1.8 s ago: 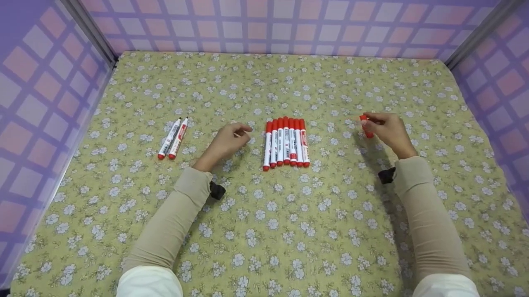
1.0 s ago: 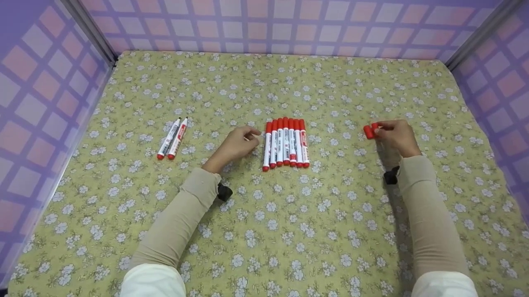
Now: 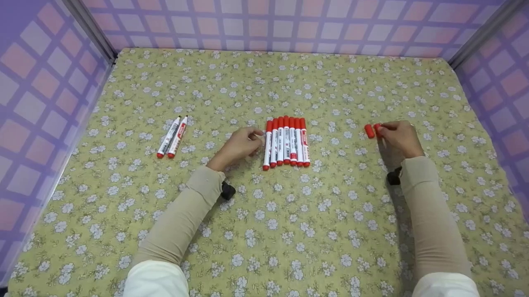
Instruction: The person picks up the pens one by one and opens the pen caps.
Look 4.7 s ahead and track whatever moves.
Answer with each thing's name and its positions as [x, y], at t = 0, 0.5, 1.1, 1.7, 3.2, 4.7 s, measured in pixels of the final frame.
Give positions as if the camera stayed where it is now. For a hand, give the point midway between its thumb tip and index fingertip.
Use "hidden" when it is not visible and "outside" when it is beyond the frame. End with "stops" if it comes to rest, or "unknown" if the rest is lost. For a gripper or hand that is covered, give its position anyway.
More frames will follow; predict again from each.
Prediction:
white marker pen with red end: [268, 149] [268, 149] [268, 150] [266, 150] [259, 144] [276, 141]
red marker cap: [269, 126] [269, 126] [269, 126] [269, 126] [282, 127] [301, 141]
left hand: [261, 136] [264, 135] [267, 134] [266, 135] [270, 129] [289, 139]
right hand: [375, 124] [379, 123] [381, 121] [383, 118] [374, 112] [306, 132]

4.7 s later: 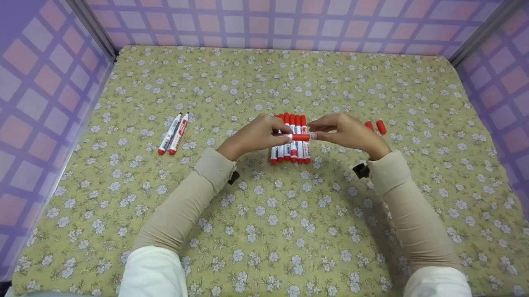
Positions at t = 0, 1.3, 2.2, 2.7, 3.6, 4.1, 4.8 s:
white marker pen with red end: [276, 138] [278, 138] [279, 140] [279, 140] [264, 134] [249, 128] [221, 118]
left hand: [289, 135] [290, 137] [292, 140] [292, 140] [273, 133] [257, 124] [228, 113]
right hand: [306, 129] [292, 140] [294, 143] stops

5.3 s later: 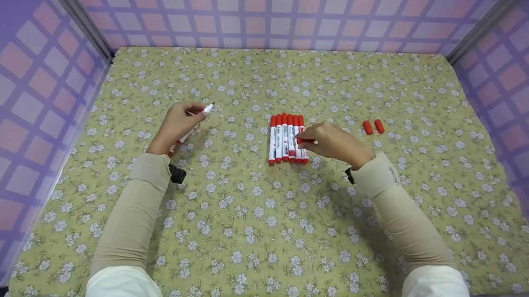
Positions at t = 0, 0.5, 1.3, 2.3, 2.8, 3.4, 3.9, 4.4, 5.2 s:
white marker pen with red end: [198, 116] [179, 118] [162, 131] [159, 136] stops
red marker cap: [305, 140] [305, 141] [305, 142] [306, 143] [308, 142] [321, 133] [337, 124] [352, 118] [377, 113]
left hand: [205, 109] [185, 110] [167, 115] [165, 121] [162, 119] [178, 108] [212, 110] [242, 119] [264, 126]
right hand: [295, 143] [296, 143] [297, 144] [297, 144] [300, 142] [311, 132] [328, 124] [345, 117] [370, 109]

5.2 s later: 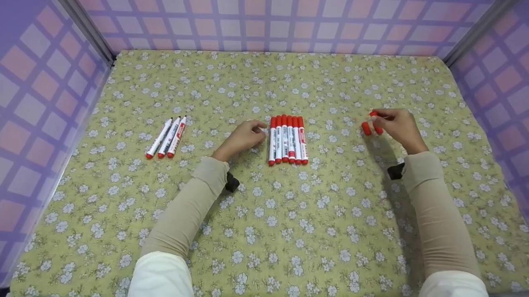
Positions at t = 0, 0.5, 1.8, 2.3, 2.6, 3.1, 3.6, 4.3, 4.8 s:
red marker cap: [375, 114] [386, 118] [384, 127] stops
white marker pen with red end: [273, 146] [273, 146] [272, 146] [273, 146] [272, 146] [270, 147] [269, 147] [267, 146] [263, 141]
right hand: [368, 111] [380, 115] [381, 122] [380, 122] [381, 122] [381, 121] [380, 121] [383, 121] [386, 118]

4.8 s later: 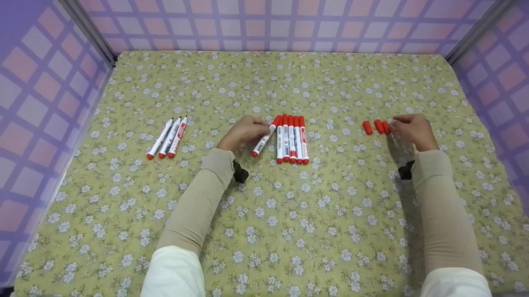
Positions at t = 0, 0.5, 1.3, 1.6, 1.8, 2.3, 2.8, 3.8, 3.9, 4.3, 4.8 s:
white marker pen with red end: [264, 141] [259, 140] [267, 136] [271, 137] [273, 137] stops
red marker cap: [277, 120] [282, 124] [292, 132] [296, 133] [298, 134] [301, 135] [300, 135] [300, 137] stops
left hand: [268, 127] [272, 126] [281, 131] [285, 132] [286, 133] [289, 134] [290, 134] [288, 137] stops
right hand: [388, 117] [375, 112] [336, 115] [325, 118] [316, 121] [302, 127] [292, 134] [290, 137] stops

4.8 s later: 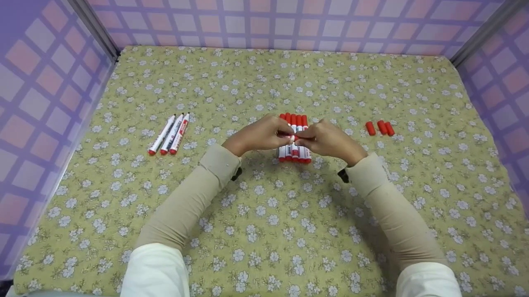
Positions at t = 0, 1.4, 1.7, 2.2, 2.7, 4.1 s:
white marker pen with red end: [279, 138] [276, 136] [275, 136] [273, 135] [268, 133] [243, 129]
left hand: [290, 139] [288, 137] [288, 136] [285, 135] [278, 132] [251, 127]

